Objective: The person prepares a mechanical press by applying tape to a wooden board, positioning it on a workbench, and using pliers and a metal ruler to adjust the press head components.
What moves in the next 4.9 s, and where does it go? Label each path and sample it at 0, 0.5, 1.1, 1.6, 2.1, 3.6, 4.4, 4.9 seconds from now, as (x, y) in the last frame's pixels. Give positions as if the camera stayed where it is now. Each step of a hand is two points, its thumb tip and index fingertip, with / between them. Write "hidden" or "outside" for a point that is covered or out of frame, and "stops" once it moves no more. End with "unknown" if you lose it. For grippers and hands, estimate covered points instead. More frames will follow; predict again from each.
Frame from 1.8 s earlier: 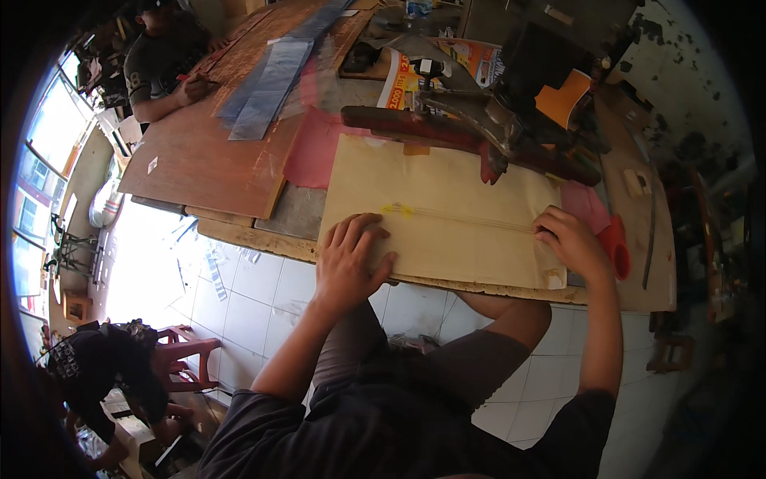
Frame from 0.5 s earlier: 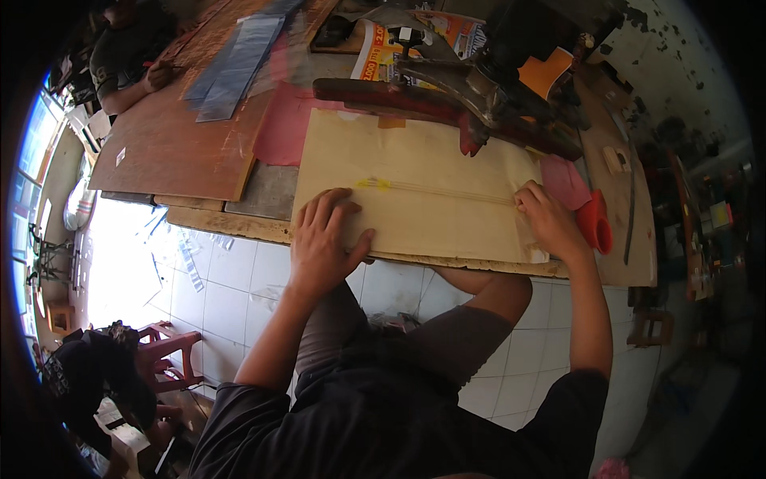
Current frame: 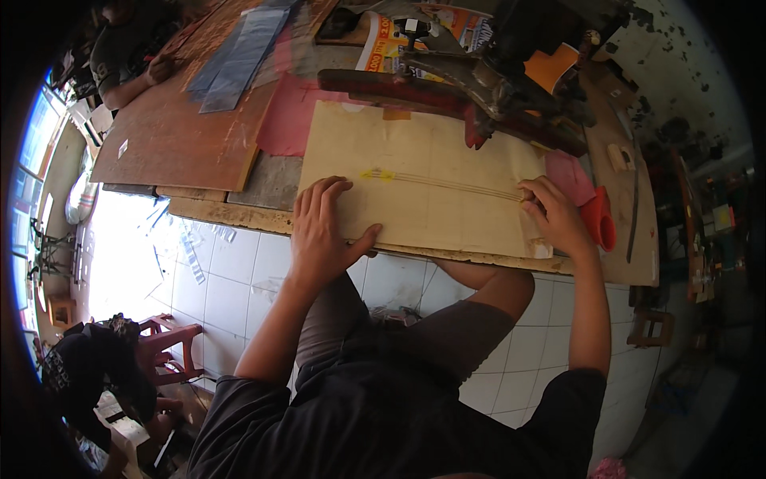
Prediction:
small yellow tape piece: (378, 175) (378, 175) (378, 175) hidden hidden (359, 163) hidden hidden
left hand: (369, 226)/(346, 183) (365, 226)/(350, 187) (363, 215)/(353, 187) (376, 178)/(387, 172) (375, 175)/(382, 166) (360, 173)/(362, 165) stops

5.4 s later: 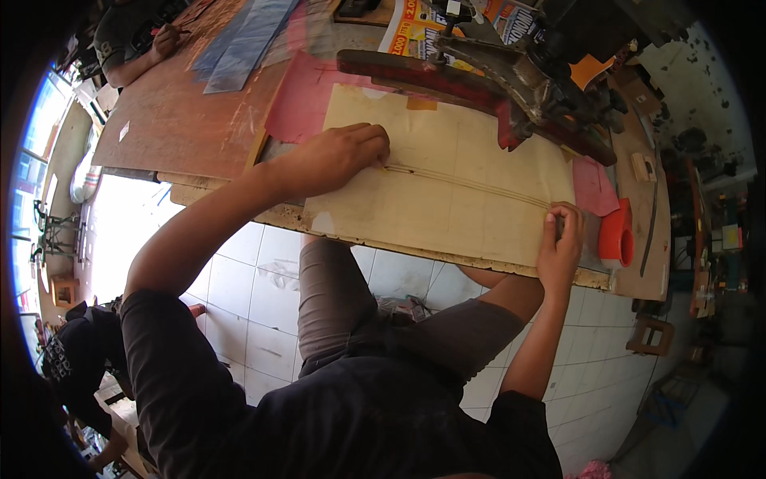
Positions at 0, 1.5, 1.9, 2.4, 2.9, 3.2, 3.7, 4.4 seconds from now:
pale yellow sheet: (444, 176) (444, 176) (444, 176) (444, 176) (444, 176) (444, 176) (455, 171) (470, 134)
left hand: (374, 166)/(374, 158) (402, 301)/(451, 282) (414, 300)/(463, 291) (461, 382)/(483, 308) (399, 393)/(392, 296) (381, 376)/(409, 275) (319, 168)/(312, 135) (344, 113)/(345, 88)
right hand: (551, 215)/(555, 212) (413, 337)/(413, 319) (421, 335)/(425, 332) (466, 381)/(499, 283) (398, 402)/(400, 314) (561, 289)/(572, 238) (569, 223)/(581, 206) (580, 186)/(588, 178)

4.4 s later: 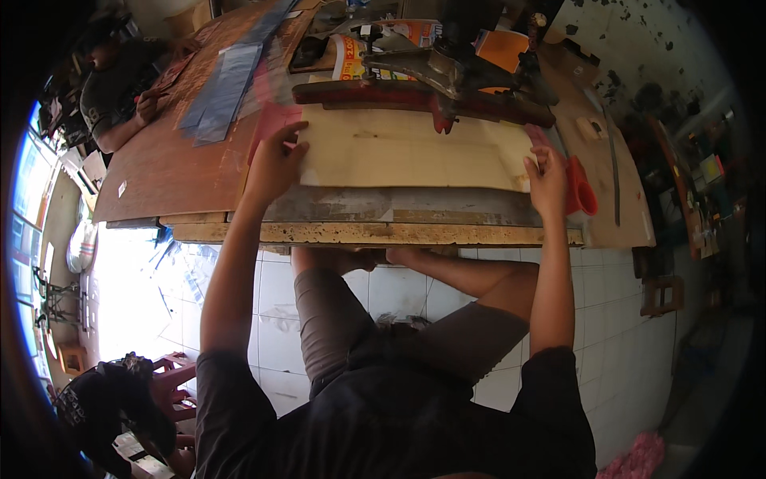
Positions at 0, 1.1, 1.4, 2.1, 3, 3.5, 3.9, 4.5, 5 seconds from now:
red tape dispenser: (580, 188) (580, 188) (580, 188) (580, 188) (584, 186) (429, 280) (422, 283) (433, 276) (442, 259)
left hand: (308, 145)/(305, 125) (325, 173)/(302, 128) (322, 172)/(300, 133) (317, 170)/(303, 139) (305, 201)/(301, 180) (408, 250)/(418, 244) (402, 250)/(405, 245) (382, 230)/(377, 226) (363, 200)/(358, 195)
right hand: (527, 158)/(532, 149) (520, 166)/(524, 151) (520, 167)/(522, 151) (518, 167)/(522, 154) (572, 200)/(588, 202) (435, 317)/(452, 301) (432, 321)/(447, 304) (440, 314)/(462, 291) (450, 288)/(468, 269)

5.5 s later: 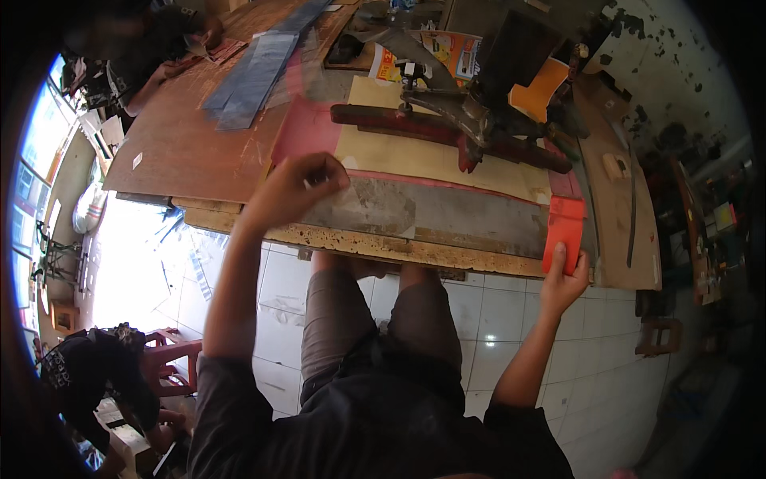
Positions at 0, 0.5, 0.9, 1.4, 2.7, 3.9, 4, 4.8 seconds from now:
red tape dispenser: (564, 235) (569, 241) (562, 241) (557, 243) (467, 321) (616, 254) stops
left hand: (343, 183)/(340, 184) (346, 165)/(341, 149) (330, 147)/(314, 124) (363, 244)/(354, 187) (432, 248)/(431, 245) (501, 295)/(512, 266) (502, 292)/(514, 259) (522, 241)/(522, 195)
right hand: (561, 242)/(563, 248) (567, 251)/(568, 255) (557, 251)/(561, 255) (550, 257)/(552, 260) (460, 360)/(491, 342) (520, 298)/(525, 282) (525, 292)/(530, 283) (536, 199)/(545, 196)

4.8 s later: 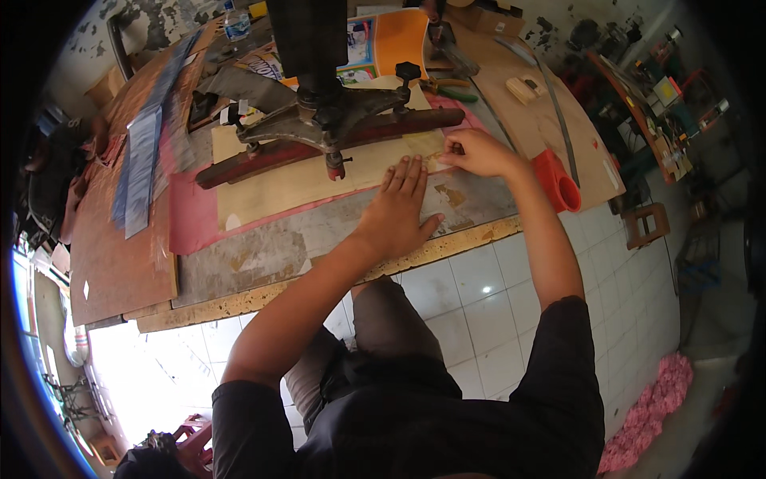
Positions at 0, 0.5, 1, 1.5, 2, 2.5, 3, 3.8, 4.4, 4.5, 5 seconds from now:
red tape dispenser: (557, 182) (557, 182) (557, 182) (538, 181) (390, 302) (390, 303) (439, 207) (477, 220) (473, 216) stops
left hand: (439, 215)/(421, 166) (442, 218)/(438, 172) (439, 219)/(425, 165) (457, 236)/(445, 194) (338, 277)/(358, 278) (300, 264)/(300, 259) (346, 340)/(351, 337) (242, 137)/(228, 122) (232, 126)/(234, 116) (234, 142)/(240, 125) (231, 157)/(238, 135)
right hand: (442, 161)/(452, 154) (462, 153)/(468, 134) (477, 220)/(465, 198) (529, 206)/(542, 201) (404, 347)/(421, 322) (401, 345)/(418, 319) (439, 235)/(450, 231) (466, 241)/(478, 239) (456, 238)/(472, 237) (458, 237)/(474, 237) (453, 234)/(470, 234)

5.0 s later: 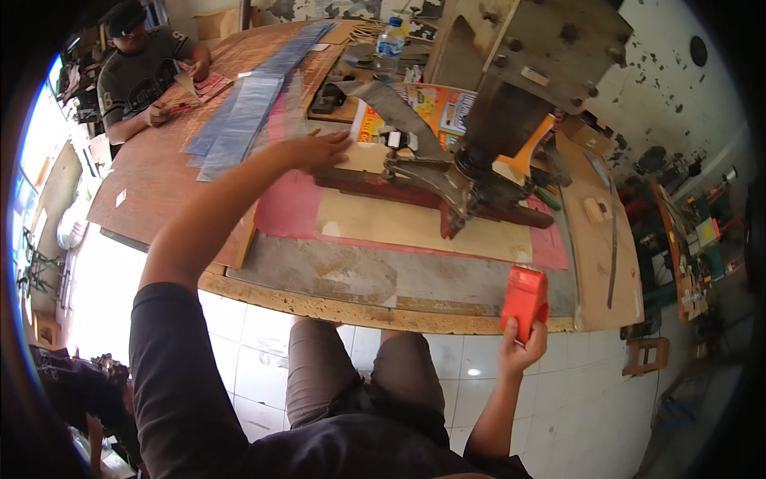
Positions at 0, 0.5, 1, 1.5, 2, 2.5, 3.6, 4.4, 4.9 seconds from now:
red tape dispenser: (524, 302) (471, 337) (450, 358) (475, 353) (476, 350) (571, 294) (588, 302) stops
green-handled pliers: (546, 196) (546, 196) (546, 196) (546, 196) (546, 196) (546, 196) (560, 211) (595, 243) (595, 243)
left hand: (333, 165)/(345, 147) (412, 275)/(420, 259) (452, 319)/(453, 315) (434, 274)/(426, 274) (427, 278)/(420, 277) (474, 413)/(477, 413) (430, 315)/(432, 311) (465, 311)/(479, 282) (571, 219)/(533, 183)
right hand: (509, 316)/(521, 321) (454, 371)/(478, 354) (438, 397)/(468, 376) (481, 380)/(492, 368) (484, 375)/(496, 365) (567, 303)/(570, 307) (574, 229)/(577, 223) (515, 306)/(518, 301) (634, 269)/(636, 271)

